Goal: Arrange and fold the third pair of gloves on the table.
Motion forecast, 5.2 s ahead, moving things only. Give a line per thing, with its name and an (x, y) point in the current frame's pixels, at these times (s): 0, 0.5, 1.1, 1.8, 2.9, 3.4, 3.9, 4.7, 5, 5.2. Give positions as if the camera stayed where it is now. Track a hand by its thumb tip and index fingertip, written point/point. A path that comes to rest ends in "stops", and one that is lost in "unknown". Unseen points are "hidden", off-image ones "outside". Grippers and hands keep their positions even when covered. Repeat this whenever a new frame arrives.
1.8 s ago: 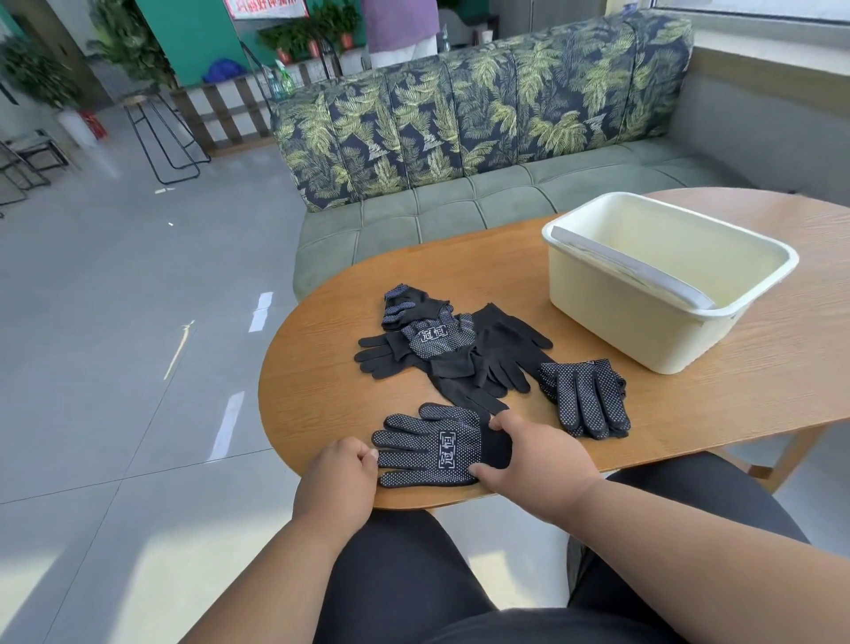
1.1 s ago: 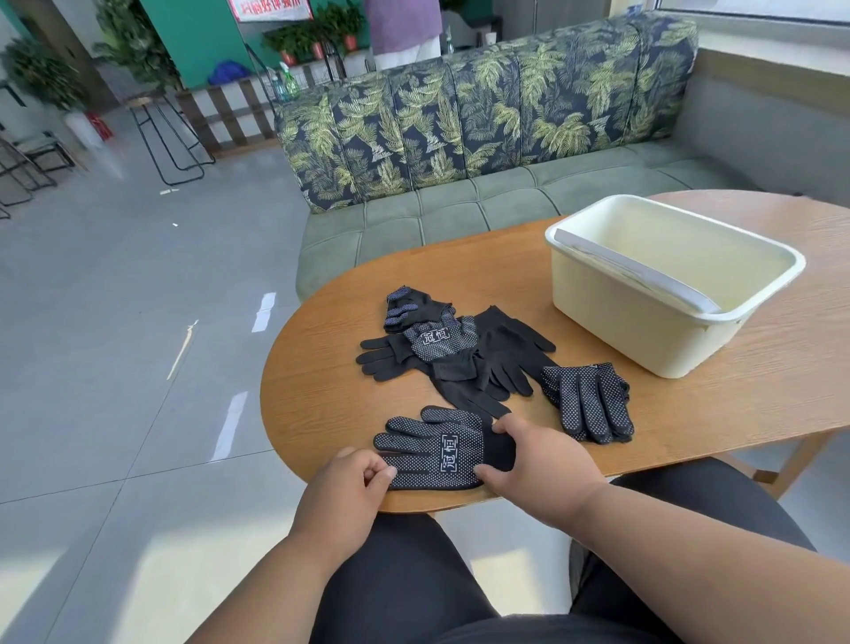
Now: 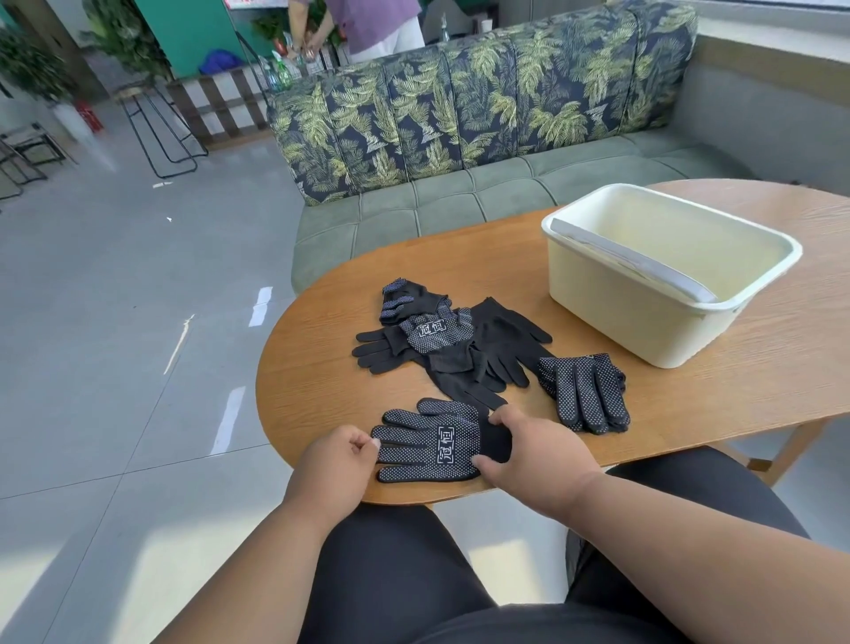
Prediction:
left hand: (374, 434)/(372, 445) (374, 421)/(375, 433) (393, 404)/(389, 418) (426, 393)/(421, 400) (427, 391)/(427, 383) (432, 388)/(436, 388) (439, 389)/(438, 385) (471, 426)/(468, 420) (456, 431)/(462, 399) (462, 434)/(455, 393)
right hand: (472, 449)/(488, 410) (473, 448)/(489, 409) (472, 448)/(488, 408) (474, 449)/(486, 407) (477, 455)/(477, 400) (498, 435)/(498, 406) (481, 443)/(463, 411) (492, 425)/(475, 406) (489, 417)/(476, 404) (489, 414)/(477, 405)

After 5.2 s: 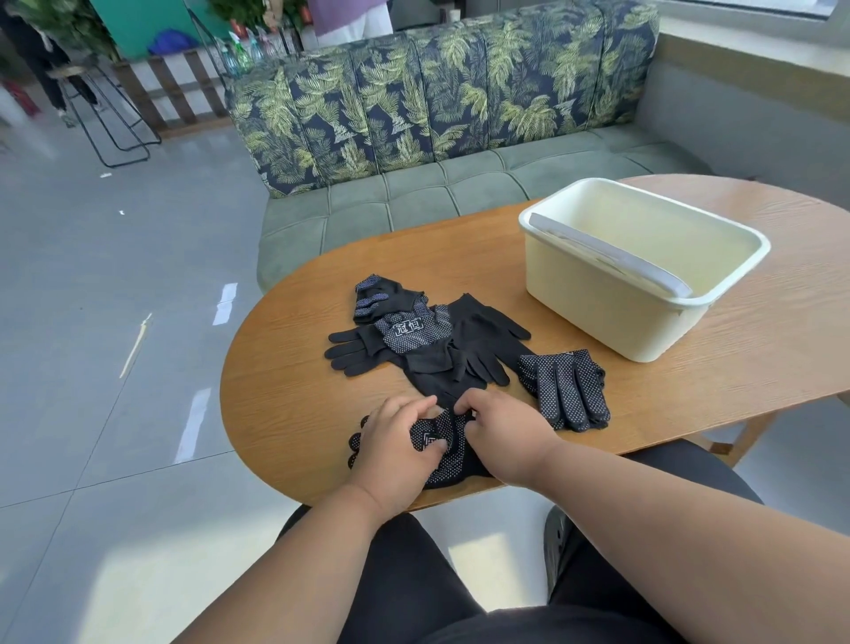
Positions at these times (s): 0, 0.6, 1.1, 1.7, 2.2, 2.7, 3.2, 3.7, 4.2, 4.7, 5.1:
left hand: (443, 438)/(435, 395) (453, 445)/(442, 401) (365, 424)/(350, 390) (363, 439)/(347, 414) (361, 451)/(346, 460) (381, 464)/(372, 484) (384, 493)/(400, 460) (414, 444)/(403, 452) (421, 444)/(404, 448) (421, 429)/(399, 438) (436, 433)/(427, 424)
right hand: (471, 416)/(458, 406) (471, 432)/(449, 424) (470, 437)/(454, 428) (457, 446)/(453, 428) (458, 449)/(453, 425) (458, 455)/(454, 428) (422, 470)/(458, 433) (419, 477)/(458, 433) (421, 480)/(459, 431) (430, 480)/(459, 435) (457, 480)/(456, 426)

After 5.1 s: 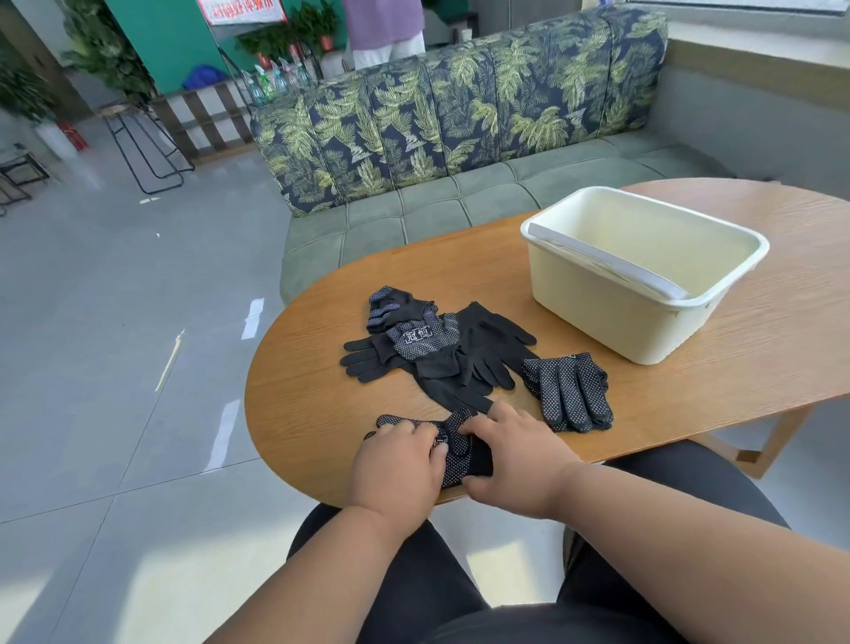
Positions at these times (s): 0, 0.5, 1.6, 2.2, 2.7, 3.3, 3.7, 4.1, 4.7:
pair of black dotted gloves: (444, 449) (437, 443) (422, 446) (419, 433) (416, 431) (419, 435) (425, 439) (502, 389) (569, 380)
left hand: (441, 434)/(434, 425) (474, 475)/(451, 421) (418, 460)/(430, 467) (410, 414)/(397, 407) (404, 434)/(396, 409) (416, 460)/(418, 419) (412, 447)/(423, 443) (446, 410)/(456, 399) (422, 423)/(427, 419)
right hand: (460, 478)/(461, 427) (489, 458)/(483, 432) (452, 472)/(449, 471) (435, 408)/(444, 422) (433, 405)/(439, 406) (440, 467)/(427, 430) (438, 438)/(444, 426) (508, 372)/(515, 372) (577, 356)/(585, 363)

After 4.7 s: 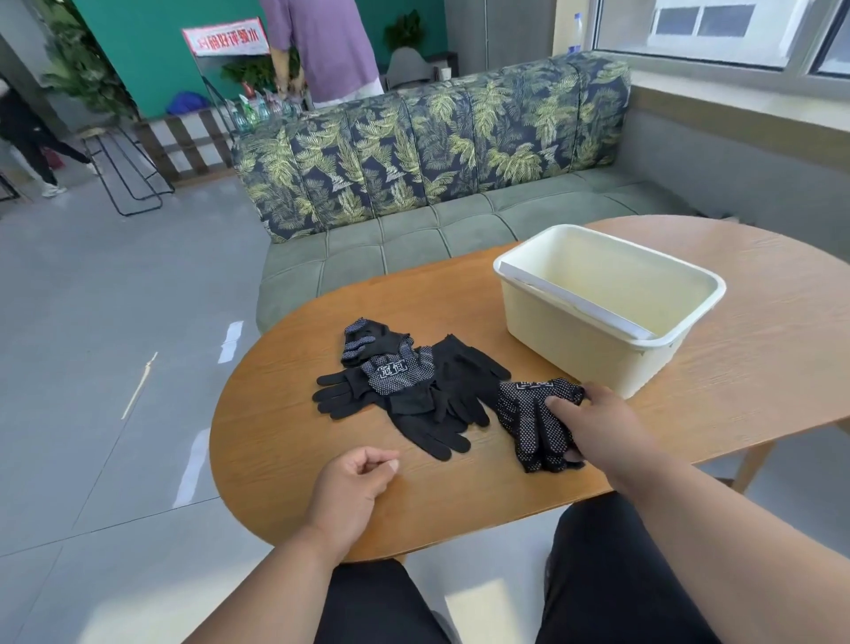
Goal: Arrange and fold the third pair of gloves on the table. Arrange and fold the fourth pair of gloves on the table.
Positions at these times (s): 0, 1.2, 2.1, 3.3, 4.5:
black dotted glove with logo: (400, 374) (400, 374) (400, 374) (355, 455) (341, 446)
left hand: (395, 464)/(400, 460) (432, 469)/(432, 432) (406, 427)/(399, 398) (352, 429)/(352, 451) (356, 374)/(341, 357)
right hand: (549, 394)/(557, 401) (485, 432)/(481, 426) (457, 470)/(452, 443) (443, 450)/(437, 435) (442, 466)/(434, 450)

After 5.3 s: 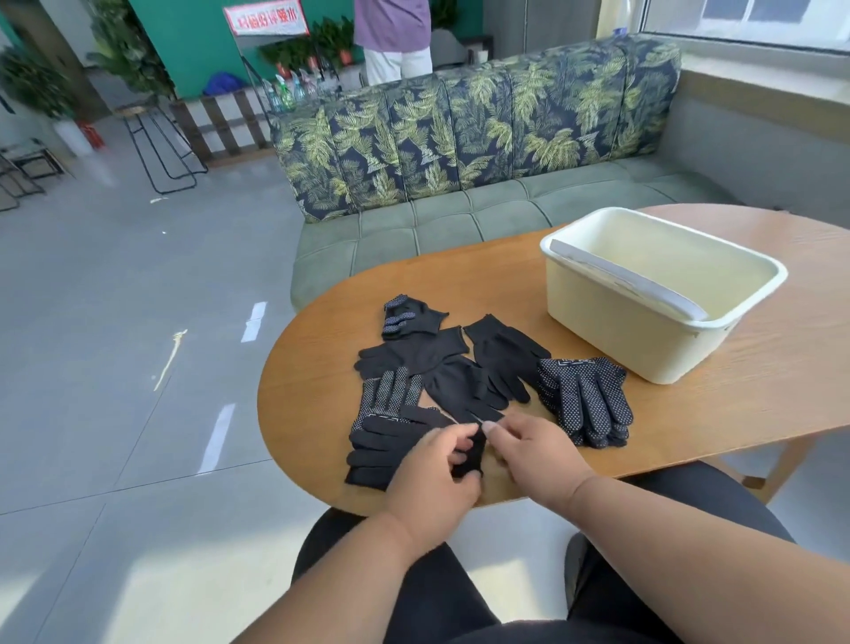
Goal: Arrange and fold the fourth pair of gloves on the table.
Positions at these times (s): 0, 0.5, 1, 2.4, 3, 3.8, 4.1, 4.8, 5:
black dotted glove with logo: (385, 402) (385, 402) (385, 402) (349, 427) (442, 417) (442, 428) (444, 433) (449, 448) (446, 449)
black dotted glove: (409, 445) (434, 450) (446, 447) (454, 447) (457, 472) stops
left hand: (476, 472)/(479, 424) (361, 451)/(343, 434) (386, 465)/(386, 435) (409, 391)/(392, 351) (412, 456)/(422, 431) (428, 455)/(434, 453) (431, 465)/(439, 455) (397, 470)/(410, 431) (386, 455)/(384, 456)
right hand: (489, 425)/(492, 446) (498, 439)/(510, 448) (510, 433)/(521, 441) (506, 436)/(509, 420) (495, 435)/(497, 424) (482, 461)/(481, 432) (488, 449)/(486, 442) (485, 479)/(511, 481) (487, 457)/(502, 464)

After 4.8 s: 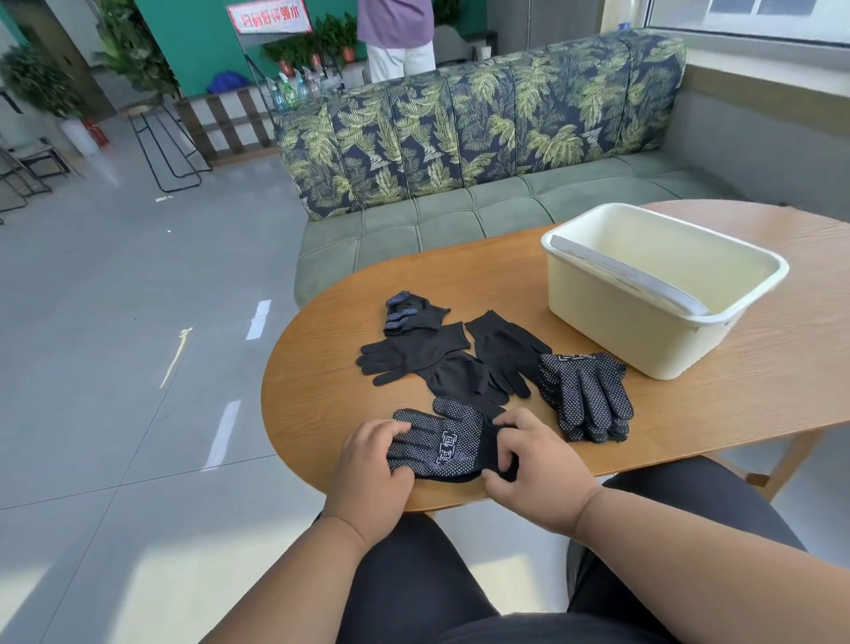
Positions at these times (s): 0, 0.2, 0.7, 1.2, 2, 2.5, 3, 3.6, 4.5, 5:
black dotted glove with logo: (449, 442) (446, 443) (450, 443) (428, 449) (427, 450) (431, 448) stops
black dotted glove: (456, 475) (451, 477) (440, 481) (429, 484) (430, 485) (431, 483) hidden hidden hidden hidden
left hand: (397, 464)/(410, 426) (387, 449)/(385, 450) (406, 460)/(399, 467) (382, 470)/(365, 494) (383, 471)/(369, 489) (381, 469)/(369, 483) (367, 444)/(359, 460) (365, 433)/(359, 444) (438, 461)/(401, 408) (440, 462)/(401, 407)
right hand: (484, 473)/(511, 475) (487, 451)/(501, 458) (503, 444)/(492, 435) (485, 452)/(464, 440) (490, 441)/(478, 429) (503, 439)/(488, 432) (469, 484)/(467, 444) (473, 484)/(473, 450) (474, 450)/(480, 417) (470, 446)/(475, 411)

